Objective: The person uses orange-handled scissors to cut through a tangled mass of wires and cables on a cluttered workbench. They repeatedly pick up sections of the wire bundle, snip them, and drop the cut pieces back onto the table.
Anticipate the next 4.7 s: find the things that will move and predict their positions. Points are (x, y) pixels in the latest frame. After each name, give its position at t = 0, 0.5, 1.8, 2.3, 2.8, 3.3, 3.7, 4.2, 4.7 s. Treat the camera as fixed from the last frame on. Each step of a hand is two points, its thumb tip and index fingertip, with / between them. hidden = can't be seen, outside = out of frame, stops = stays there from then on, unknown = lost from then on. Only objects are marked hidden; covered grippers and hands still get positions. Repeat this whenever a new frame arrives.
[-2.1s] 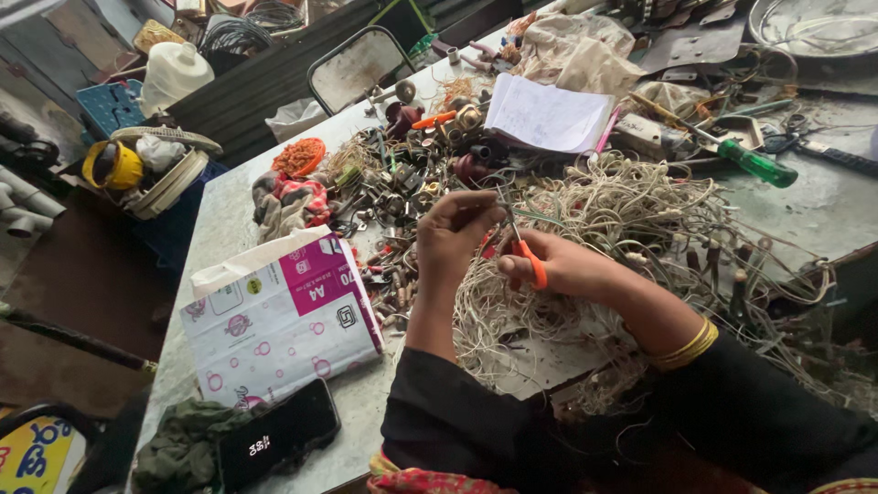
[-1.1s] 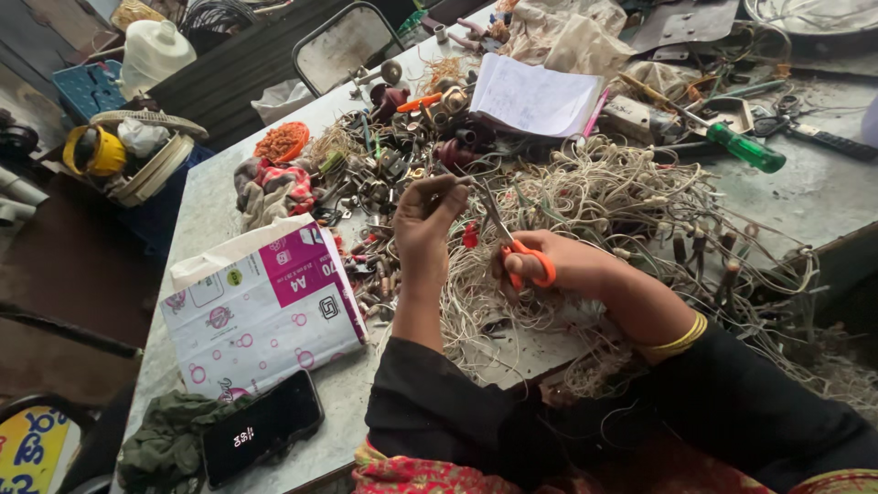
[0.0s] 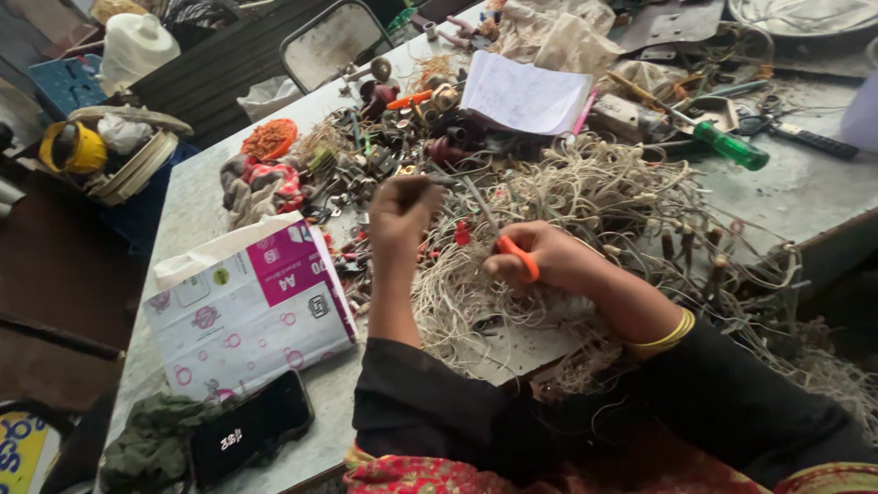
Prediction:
orange-handled scissors: (502, 242) (523, 286) (581, 250) (507, 268) stops
short grey-green wire piece: hidden hidden (512, 209) (483, 209) (503, 210) (508, 215) (510, 211) (511, 226) (495, 226)
left hand: (437, 194)/(430, 184) (510, 218)/(511, 200) (505, 240)/(506, 224) (461, 192)/(464, 191) (483, 209)/(480, 197) (492, 229)/(491, 214) (492, 229)/(491, 212) (492, 241)/(496, 224) (480, 233)/(482, 217)
right hand: (487, 264)/(499, 265) (555, 326)/(504, 314) (620, 274)/(551, 293) (513, 302)/(491, 297) (504, 268)/(495, 285) (497, 281)/(488, 273) (491, 286)/(493, 278) (505, 286)/(486, 275) (486, 290)/(488, 275)

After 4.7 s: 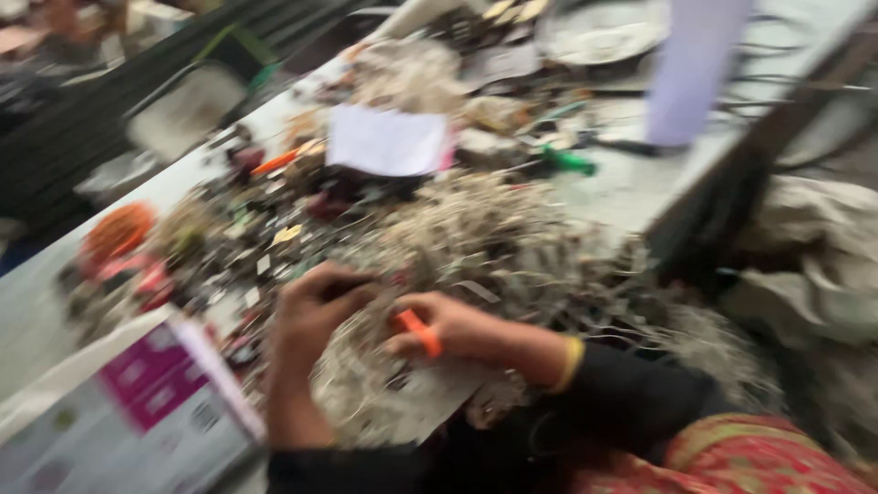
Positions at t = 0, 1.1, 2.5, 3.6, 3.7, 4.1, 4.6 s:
orange-handled scissors: (409, 320) (408, 316) (414, 336) (456, 270) (453, 268) (448, 268) (444, 273)
left hand: (370, 295)/(369, 278) (357, 275)/(356, 261) (393, 295)/(409, 314) (364, 273)/(361, 254) (367, 288)/(367, 260) (280, 279)/(283, 261) (367, 266)/(352, 257)
right hand: (388, 352)/(389, 334) (395, 343)/(405, 338) (438, 391)/(383, 360) (493, 278)/(426, 290) (490, 279)/(424, 290) (481, 277)/(420, 290) (472, 286)/(418, 296)

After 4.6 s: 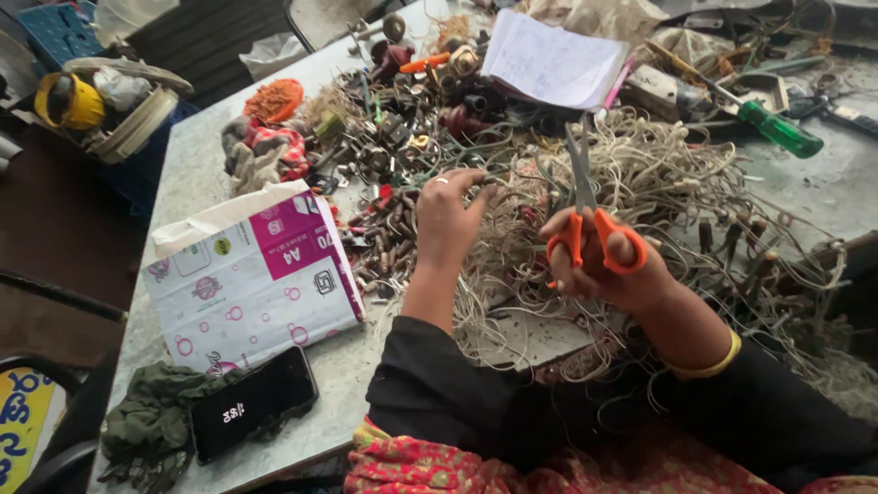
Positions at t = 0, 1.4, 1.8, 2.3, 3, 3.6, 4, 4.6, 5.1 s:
orange-handled scissors: (587, 215) (553, 245) (555, 231) (530, 235) (529, 235) (533, 240) (533, 238) (543, 245) (545, 240)
curved grey-green cable piece: hidden hidden (479, 190) (469, 172) (464, 171) (472, 170) (484, 162) (490, 157) (520, 164)
left hand: (495, 187)/(482, 175) (449, 177)/(455, 162) (453, 183)/(471, 172) (464, 199)/(460, 175) (452, 197)/(452, 179) (448, 172)/(458, 165) (462, 171)/(465, 154) (460, 152)/(451, 144) (480, 159)/(471, 141)
right hand: (620, 237)/(546, 232) (561, 267)/(522, 245) (567, 261)/(521, 249) (534, 265)/(507, 252) (536, 267)/(508, 259) (540, 270)/(506, 259) (540, 270)/(505, 260) (554, 274)/(510, 263) (555, 268)/(507, 261)

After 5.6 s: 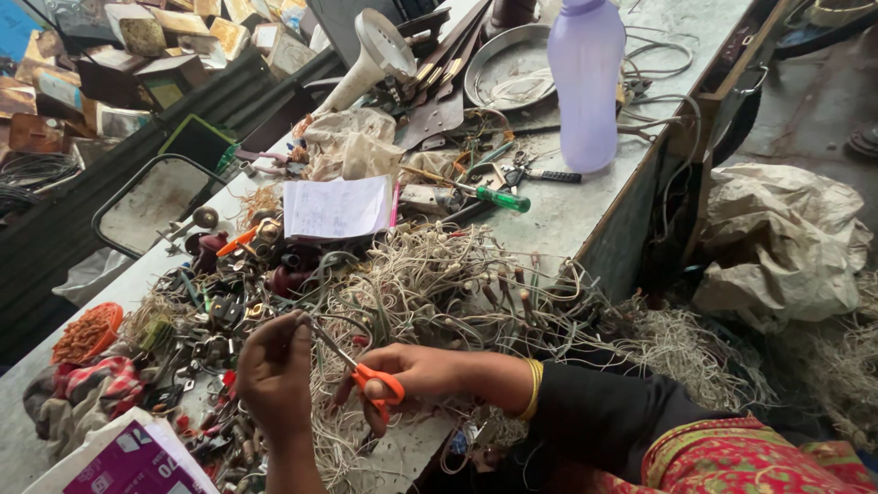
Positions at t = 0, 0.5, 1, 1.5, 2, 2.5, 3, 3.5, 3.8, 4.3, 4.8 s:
orange-handled scissors: (359, 372) (360, 372) (360, 367) (355, 369) (354, 379) (355, 367) (358, 360) (350, 353) (353, 353) (360, 356) (356, 364)
curved grey-green cable piece: (333, 317) (312, 310) (336, 318) (334, 318) (294, 328) (311, 314) (333, 291) (350, 299) (355, 300) (349, 301) (343, 315)
left hand: (302, 328)/(289, 318) (279, 329)/(264, 321) (297, 334)/(290, 323) (304, 329)/(292, 320) (267, 334)/(254, 330) (288, 327)/(273, 319) (305, 329)/(286, 315) (323, 335)/(313, 321) (328, 340)/(320, 326) (326, 335)/(317, 324) (330, 341)/(319, 336)
right hand: (368, 388)/(340, 402) (362, 387)/(339, 402) (359, 384)/(341, 396) (358, 393)/(344, 398) (363, 404)/(340, 408) (361, 386)/(342, 397) (363, 380)/(343, 384) (356, 366)/(335, 368) (358, 370)/(339, 366) (357, 376)/(347, 372) (356, 383)/(344, 372)

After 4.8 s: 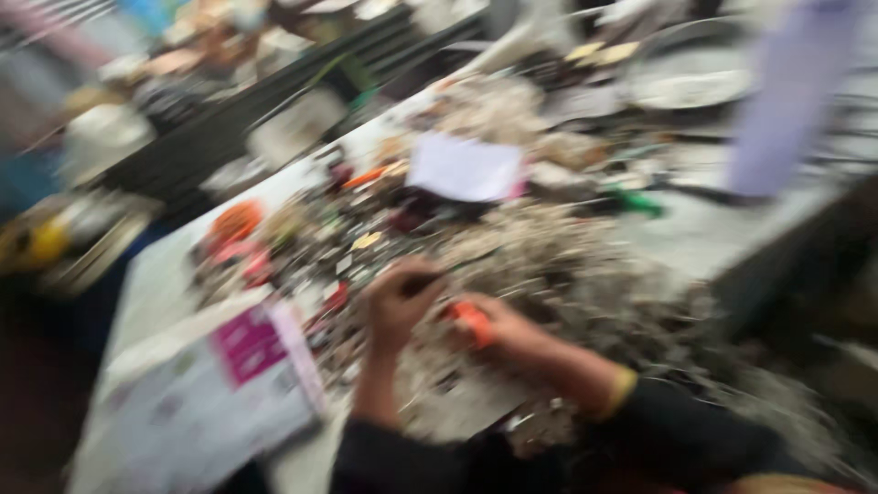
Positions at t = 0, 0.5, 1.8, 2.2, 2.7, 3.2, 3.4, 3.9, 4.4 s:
orange-handled scissors: (460, 310) (450, 310) (461, 319) (460, 316) (484, 290) (488, 290) (486, 293) (483, 293) (474, 325)
left hand: (445, 281)/(438, 273) (429, 287)/(428, 272) (383, 262)/(379, 254) (377, 270)/(351, 254) (400, 266)/(396, 253) (442, 268)/(432, 239) (451, 271)/(447, 252) (369, 260)/(372, 250) (472, 267)/(455, 251)
right hand: (457, 327)/(445, 314) (444, 338)/(438, 325) (453, 344)/(447, 339) (453, 340)/(444, 333) (482, 310)/(463, 309) (494, 306)/(466, 307) (490, 309)/(468, 310) (485, 314)/(462, 311) (472, 359)/(456, 342)

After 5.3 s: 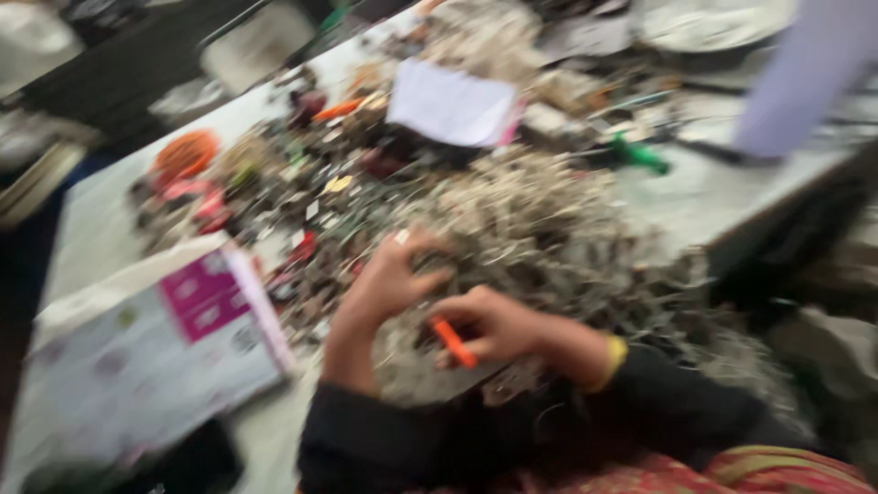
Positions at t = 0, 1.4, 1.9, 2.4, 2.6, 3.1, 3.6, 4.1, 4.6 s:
orange-handled scissors: (439, 324) (446, 304) (445, 306) (441, 306) (448, 310) (433, 337) (439, 278) (353, 260) (346, 243)
thin grey wire piece: hidden hidden hidden hidden hidden hidden (405, 233) (293, 187) (324, 197)
left hand: (449, 272)/(453, 246) (457, 253)/(455, 243) (458, 254)/(454, 241) (453, 243)/(449, 231) (436, 226)/(434, 217) (308, 206)/(299, 207) (411, 244)/(398, 232) (272, 203)/(267, 195) (299, 201)/(294, 191)
right hand: (444, 367)/(433, 330) (448, 351)/(437, 320) (448, 353)/(437, 320) (445, 353)/(437, 320) (443, 351)/(442, 320) (428, 373)/(418, 333) (429, 320)/(421, 285) (353, 281)/(351, 284) (338, 242)/(341, 271)

